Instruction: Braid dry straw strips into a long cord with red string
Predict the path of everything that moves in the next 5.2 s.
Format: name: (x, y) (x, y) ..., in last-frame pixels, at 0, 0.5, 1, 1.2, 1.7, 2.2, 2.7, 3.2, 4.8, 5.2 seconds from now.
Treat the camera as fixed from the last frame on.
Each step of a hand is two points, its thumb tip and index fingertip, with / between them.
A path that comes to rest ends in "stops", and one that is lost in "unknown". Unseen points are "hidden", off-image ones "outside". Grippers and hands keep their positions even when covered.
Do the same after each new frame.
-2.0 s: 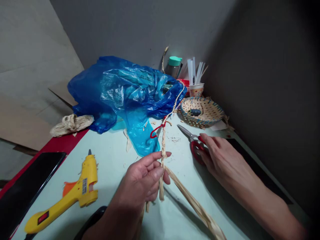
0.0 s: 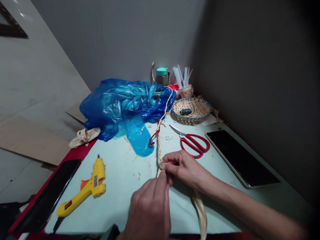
braided straw cord: (159, 146) (158, 143) (160, 143) (161, 144) (161, 149) (157, 146) (159, 146) (161, 147) (166, 139) (164, 142)
left hand: (167, 188)/(172, 173) (154, 191)/(163, 171) (169, 167)/(170, 172) (167, 167)/(170, 170) (166, 170)/(167, 181) (165, 169)/(169, 168) (165, 172)/(165, 166) (163, 171)/(161, 191) (177, 165)/(178, 166) (172, 166)/(172, 166)
right hand: (163, 167)/(164, 175) (159, 164)/(157, 171) (164, 165)/(163, 172) (167, 167)/(165, 178) (177, 173)/(177, 176) (165, 198)/(164, 198) (162, 165)/(167, 175) (166, 169)/(171, 178) (169, 157)/(173, 176) (167, 158)/(171, 172)

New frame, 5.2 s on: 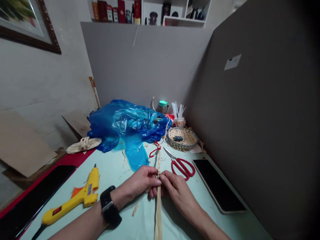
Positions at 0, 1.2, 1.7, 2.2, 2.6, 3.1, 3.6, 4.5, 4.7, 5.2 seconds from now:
red string: (156, 149) (156, 149) (156, 149) (157, 152) (157, 150) (154, 151) (162, 141) stops
left hand: (163, 183)/(163, 183) (163, 175)/(160, 176) (152, 157)/(155, 156) (161, 148)/(160, 146) (162, 145)/(161, 144) (155, 146)/(156, 142) (159, 143)/(158, 140) (165, 148)/(163, 144) (164, 148)/(160, 142) (161, 149)/(163, 146)

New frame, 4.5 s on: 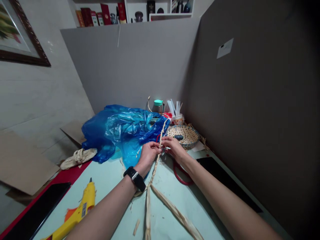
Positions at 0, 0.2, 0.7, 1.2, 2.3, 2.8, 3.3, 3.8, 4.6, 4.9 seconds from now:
braided straw cord: (157, 162) (157, 162) (155, 161) (155, 157) (158, 147) (158, 145) (163, 144) (162, 140) (160, 131) (157, 153)
red string: (159, 144) (159, 142) (161, 143) (160, 148) (164, 146) (159, 147) (159, 146) (163, 145) (155, 143) (148, 135)
left hand: (163, 151)/(161, 147) (162, 151)/(158, 145) (160, 152)/(161, 149) (160, 148)/(160, 146) (160, 133)/(159, 134) (160, 134)/(160, 134) (158, 148)/(159, 149) (164, 148)/(162, 149) (159, 149)/(161, 150) (158, 145)/(160, 146)
right hand: (160, 143)/(161, 141) (156, 143)/(160, 141) (159, 146)/(160, 144) (159, 147)/(163, 152) (168, 149)/(168, 149) (159, 149)/(162, 152) (162, 144)/(164, 146) (162, 141)/(165, 144) (155, 145)/(155, 146) (147, 137)/(145, 134)

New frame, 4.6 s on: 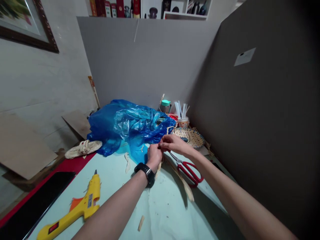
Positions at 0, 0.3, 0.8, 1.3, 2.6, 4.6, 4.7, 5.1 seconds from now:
braided straw cord: (167, 132) (161, 153) (163, 139) (163, 139) (168, 131) (162, 136) (164, 133) (170, 134)
red string: (161, 143) (155, 134) (158, 135) (162, 140) (156, 137) (164, 152) stops
right hand: (162, 145)/(162, 146) (154, 136)/(152, 133) (167, 142)/(165, 141) (164, 144)/(160, 145) (157, 146)/(158, 146) (168, 151)/(170, 154) (168, 135)/(168, 137) (174, 118)/(176, 118)

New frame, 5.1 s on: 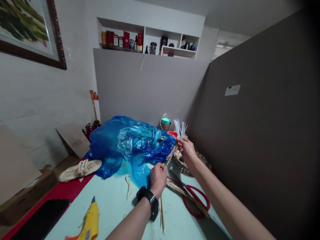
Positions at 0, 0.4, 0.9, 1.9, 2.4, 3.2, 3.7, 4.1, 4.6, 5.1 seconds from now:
braided straw cord: (171, 153) (172, 147) (168, 152) (171, 157) (170, 156) (167, 157) stops
left hand: (165, 170)/(166, 171) (164, 171)/(166, 171) (165, 168)/(167, 171) (168, 177)/(166, 174) (170, 176)/(165, 175) (170, 180)/(167, 176) (172, 182)/(168, 177) (172, 185)/(168, 180) (172, 186)/(171, 186) (172, 185)/(170, 185)
right hand: (175, 138)/(177, 137) (175, 124)/(173, 120) (170, 137)/(169, 133) (173, 185)/(169, 184) (173, 187)/(169, 188) (179, 182)/(175, 185) (171, 180)/(168, 181) (173, 182)/(170, 186) stops

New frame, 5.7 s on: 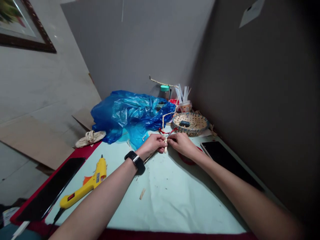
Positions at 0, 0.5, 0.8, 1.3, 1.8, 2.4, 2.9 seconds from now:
left hand: (168, 145)/(166, 143) (167, 146)/(166, 143) (166, 142)/(165, 139) (165, 146)/(162, 142) (163, 136)/(163, 139) stops
right hand: (169, 140)/(168, 146) (169, 141)/(165, 145) (167, 138)/(164, 142) (163, 139)/(165, 145) (165, 137)/(165, 145) (162, 147)/(167, 149) (168, 140)/(169, 146)

